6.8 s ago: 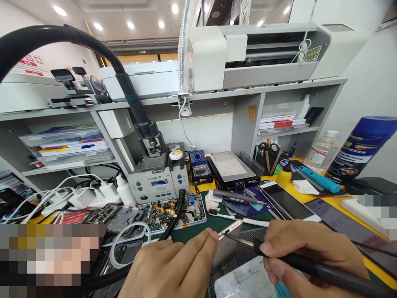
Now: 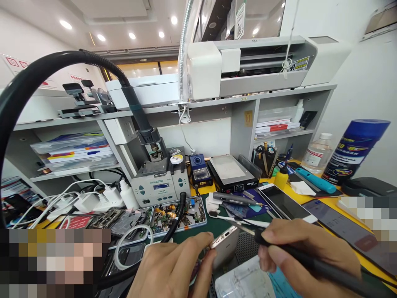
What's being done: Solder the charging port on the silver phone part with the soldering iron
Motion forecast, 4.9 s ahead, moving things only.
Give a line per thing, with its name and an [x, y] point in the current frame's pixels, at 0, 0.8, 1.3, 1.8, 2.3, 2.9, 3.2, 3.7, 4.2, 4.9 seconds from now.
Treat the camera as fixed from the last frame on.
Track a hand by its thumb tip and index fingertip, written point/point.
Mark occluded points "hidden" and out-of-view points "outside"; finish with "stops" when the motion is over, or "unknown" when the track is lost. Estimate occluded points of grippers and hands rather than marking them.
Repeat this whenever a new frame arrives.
black soldering iron: [298, 255] [283, 238] [280, 237] [284, 240] stops
round purple-labelled desoldering wick spool: hidden [177, 259] [180, 250] [183, 246] [185, 244] [188, 246] [189, 239] [189, 255] [189, 263] [191, 263]
right hand: [267, 246]/[269, 245] [240, 225]/[231, 210] [240, 226]/[231, 212] stops

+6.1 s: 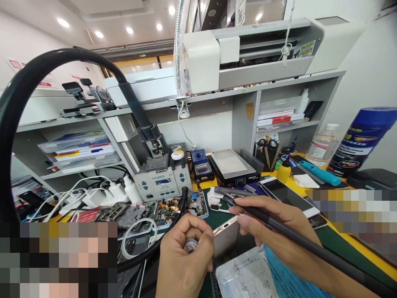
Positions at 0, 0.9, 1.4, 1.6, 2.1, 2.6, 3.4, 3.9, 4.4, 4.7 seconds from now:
black soldering iron: [284, 230] [291, 257] [294, 259] [292, 256] [290, 257] [289, 258] [288, 267] [294, 260] stops
right hand: [240, 215]/[232, 201] [266, 242]/[261, 246] [271, 248]/[265, 251] [271, 243]/[264, 246] [269, 243]/[260, 248] [271, 246]/[262, 249] [265, 245]/[261, 257] [273, 244]/[265, 251] stops

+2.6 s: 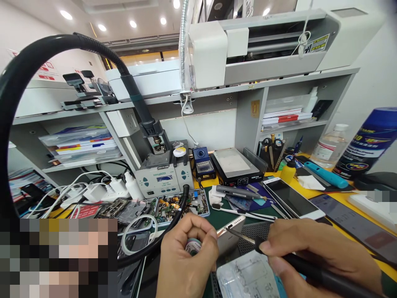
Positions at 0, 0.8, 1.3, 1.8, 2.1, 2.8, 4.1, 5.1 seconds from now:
black soldering iron: [299, 264] [298, 274] [304, 267] [299, 268] [301, 268] [303, 268] [319, 263] [293, 237]
round purple-labelled desoldering wick spool: [194, 248] [194, 248] [194, 247] [193, 247] [193, 247] [193, 248] [193, 249] [186, 259]
left hand: [219, 230]/[215, 238] [217, 230]/[215, 238] [218, 229]/[214, 237] [218, 230]/[215, 237] [219, 230]/[214, 238] [218, 231]/[214, 238] [218, 232]/[215, 240] [196, 216]/[199, 220]
right hand: [278, 249]/[270, 254] [272, 248]/[268, 262] [280, 248]/[273, 256] [277, 249]/[268, 256] [278, 248]/[269, 255] [279, 249]/[271, 255] [275, 236]/[269, 238] [243, 222]/[234, 208]

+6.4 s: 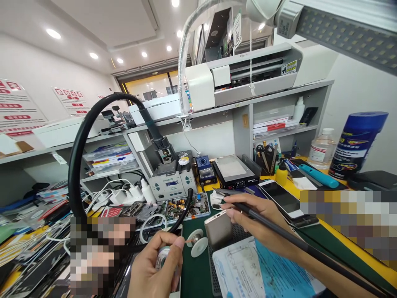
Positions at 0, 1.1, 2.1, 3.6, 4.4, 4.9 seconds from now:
black soldering iron: [270, 224] [274, 227] [267, 222] [260, 218] stops
round purple-labelled desoldering wick spool: hidden [218, 281] [242, 266] stops

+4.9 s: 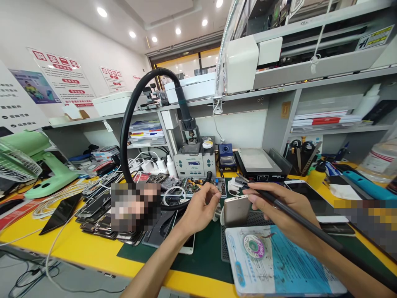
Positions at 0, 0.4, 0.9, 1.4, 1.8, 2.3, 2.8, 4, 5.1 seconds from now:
black soldering iron: [285, 209] [286, 209] [287, 209] [290, 212] [294, 217] [294, 216] [288, 212] stops
white solder wire spool: [217, 213] [218, 213] [216, 212] [209, 205] [210, 207] [207, 197] [201, 198] [198, 200] [211, 203]
left hand: [222, 193]/[220, 197] [222, 212]/[219, 205] [218, 214]/[217, 208] [204, 204]/[209, 196] [205, 199]/[216, 200] [215, 184]/[212, 199] [212, 189]/[212, 202] [210, 194]/[210, 204] [223, 197]/[228, 203]

